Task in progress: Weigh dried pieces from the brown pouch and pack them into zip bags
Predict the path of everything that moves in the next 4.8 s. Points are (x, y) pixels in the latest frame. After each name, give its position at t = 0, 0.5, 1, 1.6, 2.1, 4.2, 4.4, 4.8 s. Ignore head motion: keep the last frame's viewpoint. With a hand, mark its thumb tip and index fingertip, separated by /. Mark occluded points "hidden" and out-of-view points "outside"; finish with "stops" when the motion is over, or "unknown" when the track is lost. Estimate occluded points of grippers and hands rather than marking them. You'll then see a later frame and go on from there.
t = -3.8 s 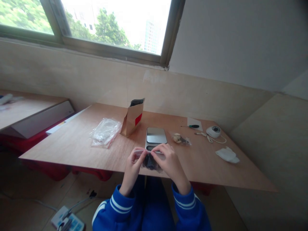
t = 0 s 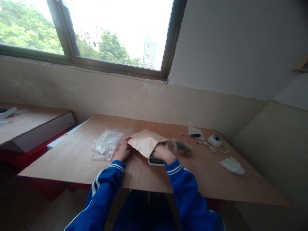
brown paper pouch with red label: (146, 142) (146, 143) (145, 143) (144, 139) stops

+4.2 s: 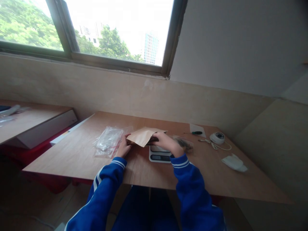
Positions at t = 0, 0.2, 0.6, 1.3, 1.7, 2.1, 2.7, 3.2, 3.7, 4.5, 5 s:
brown paper pouch with red label: (144, 136) (143, 135) (142, 135) (142, 130) (139, 128) (139, 129) (139, 129) (139, 128) (139, 128) (141, 134) (144, 138)
handful of dried brown pieces: hidden hidden (155, 135) (165, 131) (159, 139) (158, 142) (158, 140) (159, 142) stops
right hand: (149, 144)/(145, 140) (152, 141)/(147, 139) (159, 137)/(155, 134) (166, 135)/(165, 131) (159, 140)/(156, 138) (162, 142)/(156, 141) (161, 136)/(161, 136) (166, 134)/(165, 137) (162, 131)/(160, 133) (153, 132)/(151, 135) unknown

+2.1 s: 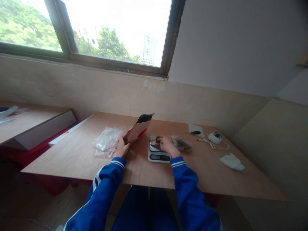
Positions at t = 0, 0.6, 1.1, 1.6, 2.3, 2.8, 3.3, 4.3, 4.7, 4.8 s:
brown paper pouch with red label: (139, 129) (139, 129) (138, 129) (138, 128) (140, 134) (143, 138) (142, 138) (139, 130) (139, 129) (138, 128)
right hand: (161, 142)/(156, 141) (160, 136)/(160, 136) (165, 134)/(164, 137) (162, 131)/(159, 133) (153, 132)/(151, 135) unknown

